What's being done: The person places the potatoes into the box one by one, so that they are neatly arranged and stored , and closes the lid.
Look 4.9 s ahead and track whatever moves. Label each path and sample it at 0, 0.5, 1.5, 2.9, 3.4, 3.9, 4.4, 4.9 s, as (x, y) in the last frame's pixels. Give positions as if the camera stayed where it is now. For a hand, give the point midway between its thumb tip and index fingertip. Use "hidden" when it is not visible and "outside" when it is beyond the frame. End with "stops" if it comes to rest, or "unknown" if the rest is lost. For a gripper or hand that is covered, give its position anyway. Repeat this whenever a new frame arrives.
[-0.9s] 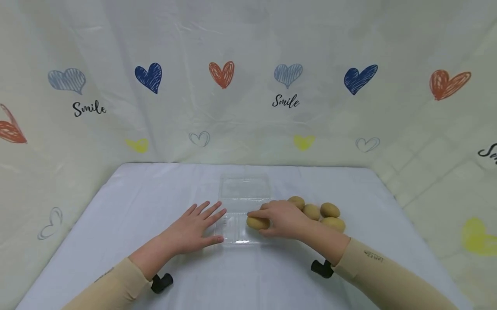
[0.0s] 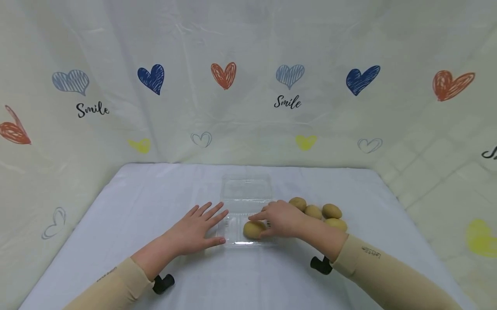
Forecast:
oblong yellow potato: (254, 230) (249, 231) (233, 234) stops
brownish oval potato: (297, 204) (297, 204) (297, 204) (297, 204) (297, 205) (297, 205) (292, 198) (267, 208)
right hand: (261, 231) (259, 231) (244, 233) (302, 205) (299, 206) (301, 206) (296, 201) (272, 212)

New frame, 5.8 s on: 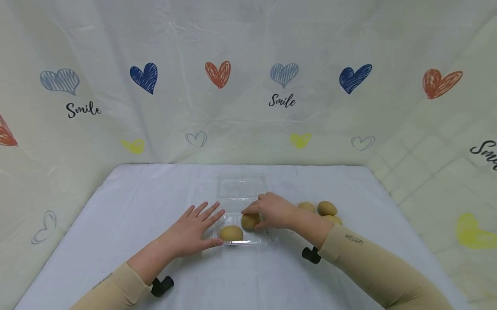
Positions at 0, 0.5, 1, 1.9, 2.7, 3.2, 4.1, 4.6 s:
brownish oval potato: (251, 221) (249, 220) (248, 220) (231, 217) stops
right hand: (256, 223) (257, 221) (254, 219) (238, 218) (236, 215) (245, 213) (310, 202) (310, 210)

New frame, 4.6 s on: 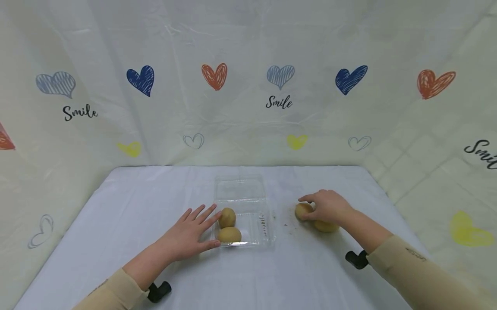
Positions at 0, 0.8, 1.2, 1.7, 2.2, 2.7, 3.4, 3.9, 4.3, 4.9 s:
round yellow potato: (304, 211) (302, 207) (297, 202) (265, 205) (251, 217) (244, 219) stops
right hand: (308, 211) (305, 209) (300, 204) (270, 209) (255, 221) (247, 222) (249, 219) (265, 214) (303, 213) (331, 222)

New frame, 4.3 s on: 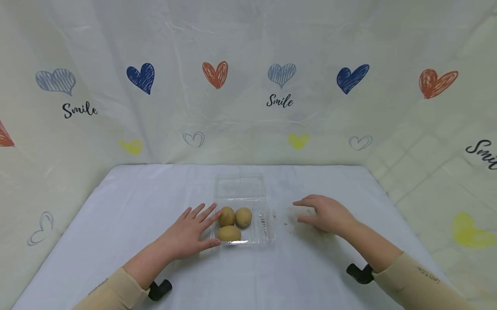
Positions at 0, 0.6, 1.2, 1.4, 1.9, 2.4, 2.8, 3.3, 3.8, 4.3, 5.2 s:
long yellow potato: (328, 222) (328, 222) (326, 223) (326, 223) (323, 225) (322, 223) (306, 215) (270, 213) (259, 225) (256, 231) (254, 232)
right hand: (303, 213) (331, 222) (334, 226) (333, 226) (329, 228) (328, 226) (312, 217) (274, 217) (264, 228) (263, 232) (266, 227)

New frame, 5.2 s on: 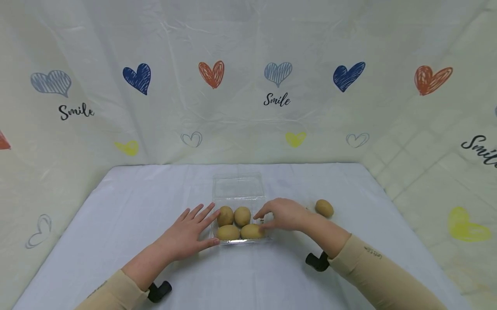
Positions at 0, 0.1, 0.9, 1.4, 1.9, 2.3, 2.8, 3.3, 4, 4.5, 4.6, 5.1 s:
small brownish potato: (324, 208) (324, 208) (324, 208) (324, 208) (323, 207) (323, 208) (313, 202) (281, 199) (259, 212) stops
right hand: (264, 226) (265, 223) (307, 203) (329, 202) (327, 210) (328, 210) (317, 203) (285, 200) (263, 214) (263, 216) (263, 215) (268, 204)

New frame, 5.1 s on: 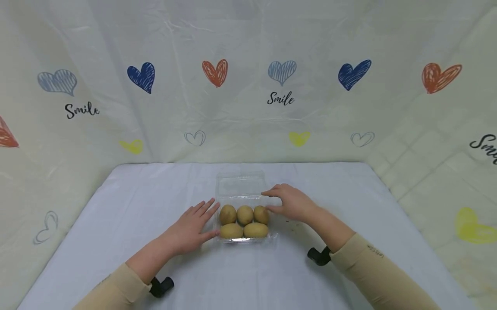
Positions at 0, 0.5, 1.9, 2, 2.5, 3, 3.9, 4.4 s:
clear plastic box's hinged lid: (241, 185) (241, 185) (244, 179) (245, 179) (245, 190) (245, 208) (245, 218) (245, 219)
left hand: (225, 219) (222, 203) (221, 190) (221, 189) (220, 197) (220, 213) (223, 226) (224, 222)
right hand: (271, 203) (278, 198) (277, 185) (277, 186) (281, 194) (285, 210) (282, 223) (279, 218)

